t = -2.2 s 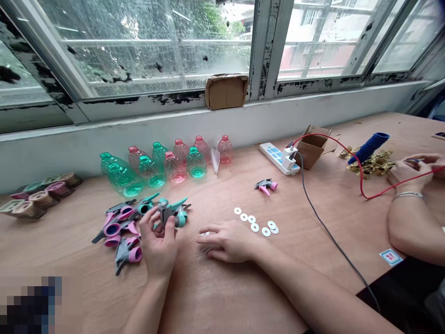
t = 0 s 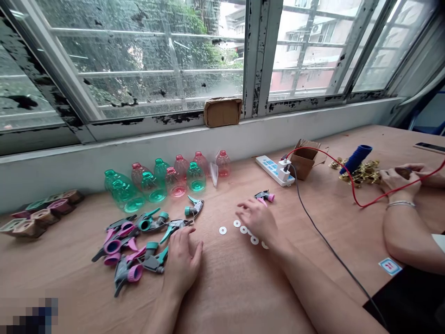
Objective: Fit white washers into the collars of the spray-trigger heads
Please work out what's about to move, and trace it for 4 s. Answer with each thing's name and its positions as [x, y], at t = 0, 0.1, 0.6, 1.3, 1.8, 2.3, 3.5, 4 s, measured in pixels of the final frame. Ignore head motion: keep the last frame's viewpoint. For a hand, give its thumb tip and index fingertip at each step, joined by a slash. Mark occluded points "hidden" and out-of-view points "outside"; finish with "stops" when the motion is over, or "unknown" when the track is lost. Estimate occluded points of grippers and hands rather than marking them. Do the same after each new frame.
pink and grey spray-trigger head: [264, 196] [264, 196] [259, 196] [188, 239] [189, 244] [192, 244] [197, 239] [198, 243]
metal tweezers: [241, 210] [254, 194] [241, 211] [219, 242] [226, 222] [216, 234] stops
white washer: [223, 230] [223, 230] [223, 230] [209, 233] [197, 236] [200, 236] hidden hidden
left hand: [200, 241]/[196, 230] [199, 241]/[197, 231] [218, 253]/[221, 237] [189, 237]/[189, 231] [190, 242]/[191, 234] [194, 240]/[196, 231] [205, 241]/[196, 230] [199, 233]/[196, 230]
right hand: [239, 212]/[238, 208] [253, 202]/[254, 198] [259, 199]/[257, 198] [222, 243]/[218, 237] [228, 225]/[227, 222] [221, 240]/[212, 234] [220, 236]/[215, 233] [221, 233]/[214, 234]

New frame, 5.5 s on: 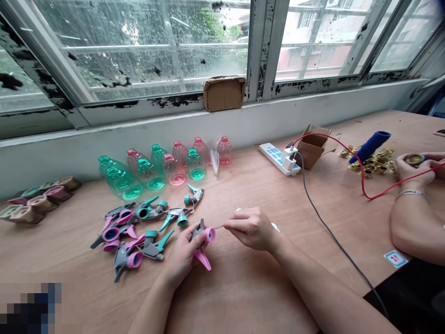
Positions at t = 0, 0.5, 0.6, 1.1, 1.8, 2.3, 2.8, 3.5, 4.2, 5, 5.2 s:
pink and grey spray-trigger head: [202, 241] [200, 240] [199, 239] [198, 236] [204, 241] [203, 242] [207, 246] [209, 251] [209, 249] [208, 246] [207, 244]
metal tweezers: [221, 227] [218, 225] [217, 225] [214, 224] [222, 226] [221, 227] [228, 231] [231, 235] [230, 235] stops
left hand: [208, 232]/[210, 231] [200, 226]/[203, 230] [199, 226]/[201, 234] [196, 223]/[200, 233] [207, 229]/[208, 237] [207, 231]/[209, 237] [214, 237]/[215, 237] [220, 243]/[222, 243] [219, 242]/[220, 235] [215, 237]/[216, 230] [215, 237]/[217, 229]
right hand: [228, 227]/[223, 230] [225, 225]/[220, 228] [221, 226]/[217, 230] [219, 225]/[216, 230] [226, 226]/[225, 231] [228, 226]/[225, 229] [232, 229]/[232, 234] [237, 233]/[235, 238] [235, 234]/[231, 239] [225, 243]/[225, 235] [217, 248]/[221, 237]

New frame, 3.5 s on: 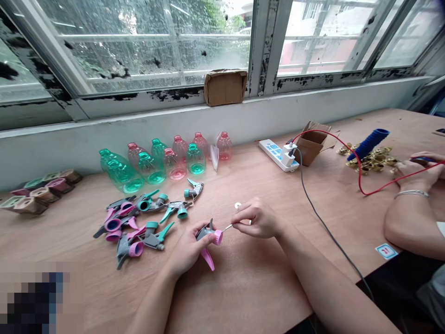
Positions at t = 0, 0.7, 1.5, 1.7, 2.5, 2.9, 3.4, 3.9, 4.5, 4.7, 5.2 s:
pink and grey spray-trigger head: [208, 241] [208, 239] [207, 237] [206, 235] [207, 237] [206, 236] [204, 234] [203, 230] [207, 222] [180, 211] [147, 202]
metal tweezers: [229, 226] [228, 227] [227, 224] [226, 225] [229, 227] [227, 226] [225, 229] [247, 202] [244, 195] [242, 196] [226, 202]
left hand: [218, 234]/[220, 234] [218, 233]/[218, 227] [213, 229]/[215, 223] [213, 229]/[215, 222] [215, 231]/[216, 225] [213, 229]/[216, 224] [212, 225]/[212, 228] [208, 222]/[209, 226] [210, 227]/[207, 209] [178, 214]/[172, 202] [172, 214]/[169, 207]
right hand: [235, 225]/[233, 230] [232, 226]/[229, 231] [223, 234]/[223, 227] [216, 238]/[219, 229] [220, 233]/[225, 236] [220, 232]/[222, 233] [222, 232]/[229, 236] [243, 205]/[250, 209] [244, 197]/[242, 198] [245, 198]/[238, 194] [231, 209]/[223, 200]

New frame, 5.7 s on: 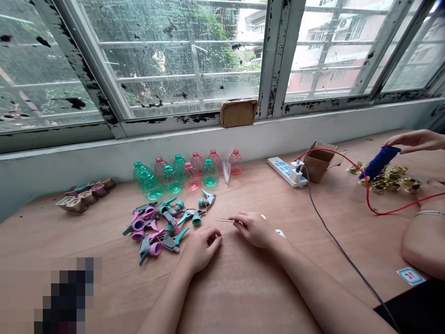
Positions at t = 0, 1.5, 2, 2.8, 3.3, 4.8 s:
teal and grey spray-trigger head: [192, 216] [192, 216] [192, 216] [192, 216] [194, 219] [217, 234]
metal tweezers: [228, 221] [227, 235] [227, 228] [225, 230] [228, 220] [268, 207]
left hand: [220, 238]/[221, 241] [220, 238]/[221, 241] [219, 238]/[221, 241] [217, 237]/[220, 240] [208, 230]/[211, 224] [221, 244]/[226, 228]
right hand: [236, 224]/[228, 221] [235, 238]/[232, 239] [235, 233]/[236, 234] [234, 235]/[235, 236] [238, 224]/[235, 226] [232, 228]/[232, 232]

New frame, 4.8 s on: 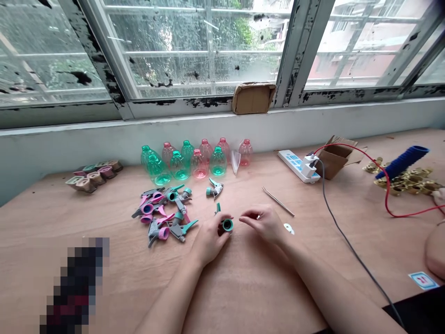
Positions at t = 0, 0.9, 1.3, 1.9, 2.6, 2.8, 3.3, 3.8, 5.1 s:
teal and grey spray-trigger head: [215, 188] [215, 188] [215, 188] [215, 188] [215, 188] [215, 188] [215, 188] [215, 188] [221, 216]
teal and grey spray-trigger head: [224, 223] [228, 223] [228, 224] [229, 223] [230, 222] [229, 221] [230, 223] [234, 215] [255, 171]
left hand: [227, 233]/[234, 218] [233, 233]/[236, 219] [233, 233]/[238, 220] [234, 233]/[238, 217] [234, 231]/[236, 216] [233, 231]/[236, 215] [232, 232]/[237, 216] [232, 228]/[234, 213] [229, 221]/[228, 210]
right hand: [240, 219]/[240, 222] [233, 224]/[233, 222] [233, 224]/[233, 225] [232, 226]/[235, 224] [234, 223]/[235, 221] [234, 227]/[234, 223] [234, 226]/[231, 222] [236, 223]/[235, 215] [228, 224]/[221, 217]

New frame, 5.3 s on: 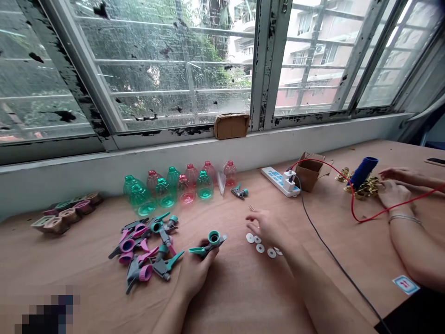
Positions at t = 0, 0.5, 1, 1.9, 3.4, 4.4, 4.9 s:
teal and grey spray-trigger head: [210, 245] [216, 249] [218, 253] [219, 253] [223, 241] [231, 213] [231, 213]
white washer: [253, 234] [241, 242] [228, 252] [228, 252] hidden hidden hidden
left hand: [217, 247]/[219, 248] [219, 252]/[224, 247] [219, 258]/[227, 247] [219, 257]/[227, 246] [218, 252]/[218, 236] [183, 238]/[187, 235] [176, 238]/[182, 236]
right hand: [248, 226]/[244, 223] [259, 226]/[259, 227] [224, 254]/[226, 248] [226, 251]/[224, 250] [229, 242]/[223, 235] [231, 237]/[231, 236] [251, 220]/[249, 225]

